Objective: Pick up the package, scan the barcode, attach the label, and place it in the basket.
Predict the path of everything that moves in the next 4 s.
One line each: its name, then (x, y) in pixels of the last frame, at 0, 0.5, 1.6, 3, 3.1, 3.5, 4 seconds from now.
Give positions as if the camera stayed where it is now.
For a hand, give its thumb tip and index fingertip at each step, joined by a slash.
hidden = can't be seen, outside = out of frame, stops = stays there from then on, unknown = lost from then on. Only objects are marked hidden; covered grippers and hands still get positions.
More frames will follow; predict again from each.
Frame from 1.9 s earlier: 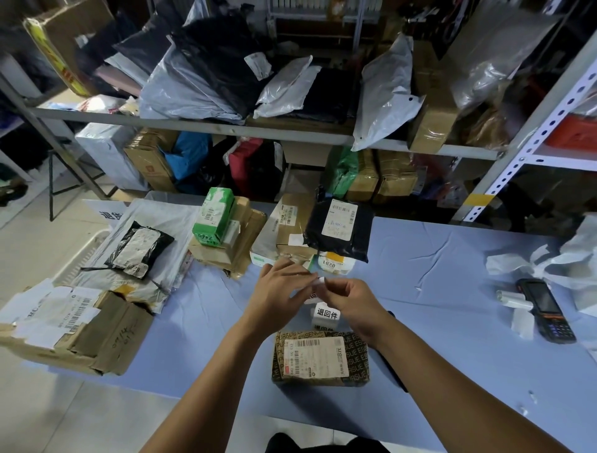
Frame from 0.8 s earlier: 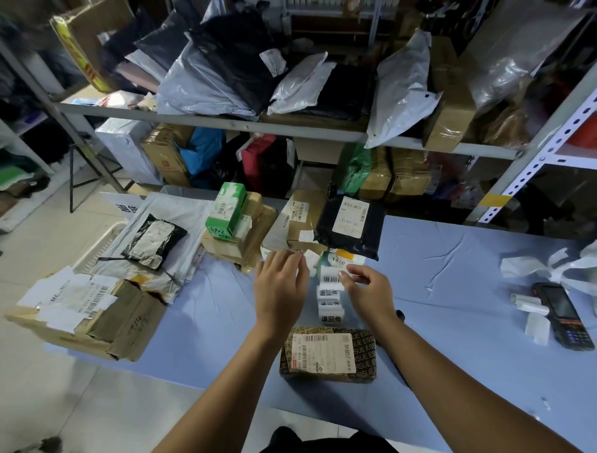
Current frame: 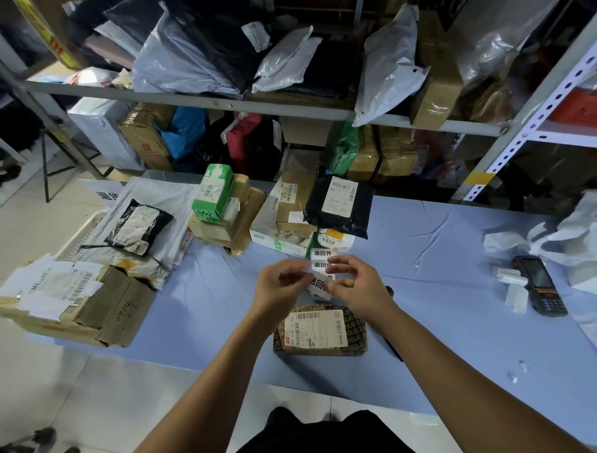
brown patterned cardboard box: (320, 331) (320, 331) (322, 330) outside outside outside outside
white return label sticker: (319, 283) (326, 316) (328, 327) outside outside outside outside
left hand: (310, 275)/(310, 269) (319, 312)/(317, 314) (302, 324)/(278, 308) outside outside outside outside
right hand: (323, 281)/(326, 260) (331, 311)/(341, 296) (350, 325)/(360, 311) outside outside outside outside/(8, 242)

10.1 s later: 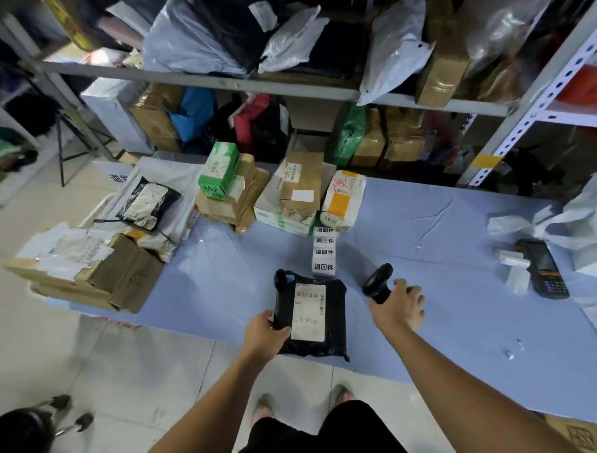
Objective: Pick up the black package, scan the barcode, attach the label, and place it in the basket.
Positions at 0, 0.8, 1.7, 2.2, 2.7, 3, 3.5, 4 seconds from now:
black plastic package: (311, 315) (315, 311) (317, 310) (325, 302) stops
black barcode scanner: (384, 289) (376, 298) (389, 308) (376, 295) (379, 287) (396, 283) (397, 275) (393, 248)
strip of white labels: (325, 251) (325, 251) (325, 251) (325, 251) (325, 251) (325, 251) (325, 251) (325, 236)
left hand: (288, 330)/(284, 323) (294, 328)/(288, 307) (296, 328)/(287, 308) (312, 326)/(300, 320) (317, 326)/(298, 315) (302, 300)/(280, 290) (319, 256)/(302, 249) (319, 230)/(318, 236)
right hand: (373, 300)/(394, 286) (374, 304)/(384, 309) (397, 309)/(411, 319) (376, 302)/(388, 313) (376, 294)/(382, 300) (390, 297)/(400, 292) (383, 297)/(398, 285) (362, 254)/(366, 244)

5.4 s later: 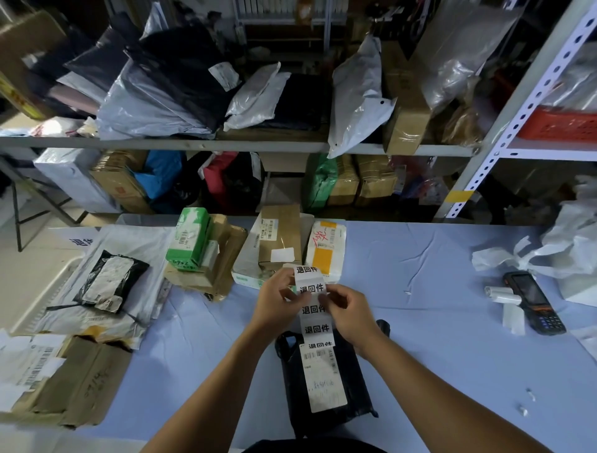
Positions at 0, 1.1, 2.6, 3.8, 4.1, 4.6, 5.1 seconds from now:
strip of white labels: (314, 309) (319, 321) (320, 302) (323, 307) stops
white return label sticker: (308, 271) (316, 289) (316, 309) (325, 388) (319, 382) (319, 394) (320, 393)
left hand: (312, 293)/(309, 276) (306, 288)/(314, 284) (306, 321)/(309, 313) (317, 383)/(314, 376) (306, 381)/(306, 377) (312, 390)/(311, 388) (302, 405)/(294, 387)
right hand: (319, 295)/(318, 286) (326, 300)/(317, 288) (318, 305)/(326, 290) (337, 386)/(341, 374) (329, 380)/(329, 375) (327, 386)/(325, 383) (340, 395)/(353, 367)

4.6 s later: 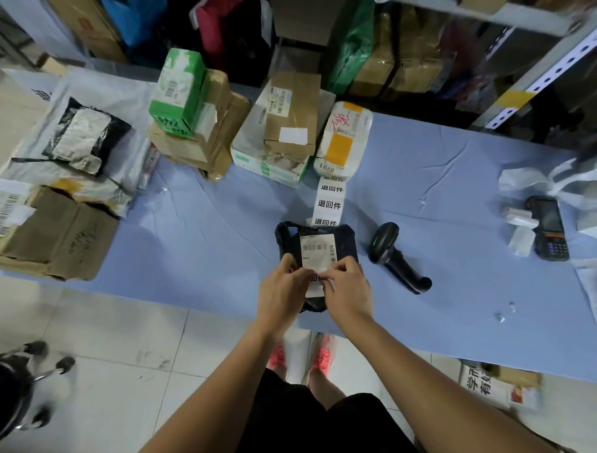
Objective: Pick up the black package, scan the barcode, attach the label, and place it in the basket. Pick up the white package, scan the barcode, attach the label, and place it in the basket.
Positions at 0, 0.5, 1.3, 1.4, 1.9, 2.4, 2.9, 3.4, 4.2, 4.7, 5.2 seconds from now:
black plastic package: (317, 262) (320, 272) (55, 415) outside outside outside outside (56, 170) (86, 186) stops
white return label sticker: (315, 281) (317, 280) (66, 408) outside outside outside outside (55, 174) (88, 194) stops
left hand: (310, 277)/(309, 275) (298, 288)/(291, 272) (21, 452)/outside outside outside outside outside (37, 176)/(39, 167) (52, 182)/(53, 171) outside outside
right hand: (325, 276)/(323, 273) (337, 284)/(353, 262) (112, 398)/(120, 353) (32, 429)/(40, 383) outside outside outside (61, 181)/(77, 175) (74, 182)/(86, 172) outside outside

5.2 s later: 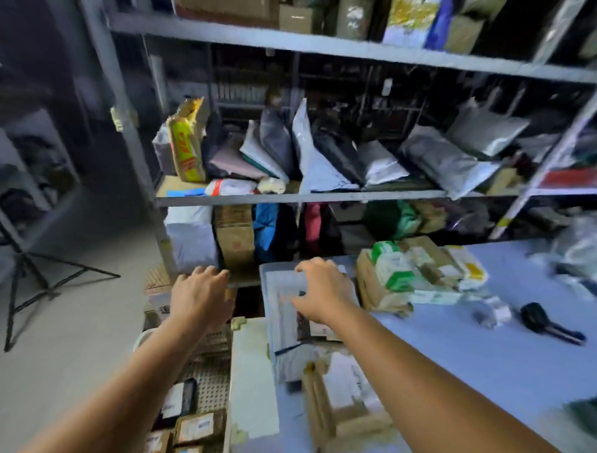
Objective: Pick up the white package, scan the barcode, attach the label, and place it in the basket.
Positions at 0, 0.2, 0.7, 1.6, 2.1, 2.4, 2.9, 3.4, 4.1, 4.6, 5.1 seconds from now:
white package with orange tape: (465, 265) (465, 265) (465, 265) (466, 264) (486, 249) (520, 266) (543, 345) (547, 340) (530, 334) (512, 322) (510, 321)
black barcode scanner: (548, 325) (548, 325) (548, 325) (548, 325) (548, 325) (548, 325) (548, 325) (533, 312) (521, 322) (535, 303) (545, 301)
left hand: (235, 292)/(230, 275) (332, 298)/(321, 275) (473, 287)/(460, 277) (478, 262)/(454, 257) (500, 252)/(489, 251) (543, 278)/(535, 276) (579, 360)/(569, 363) (557, 355)/(546, 349) (558, 349)/(523, 326) (545, 336)/(509, 325) (543, 336)/(510, 323)
right hand: (292, 291)/(295, 266) (397, 307)/(394, 281) (513, 297)/(512, 282) (481, 263)/(477, 263) (504, 250)/(497, 247) (540, 260)/(529, 252) (565, 342)/(539, 322) (561, 313)/(552, 305) (557, 329)/(556, 320) (580, 305)/(584, 311) (592, 304)/outside

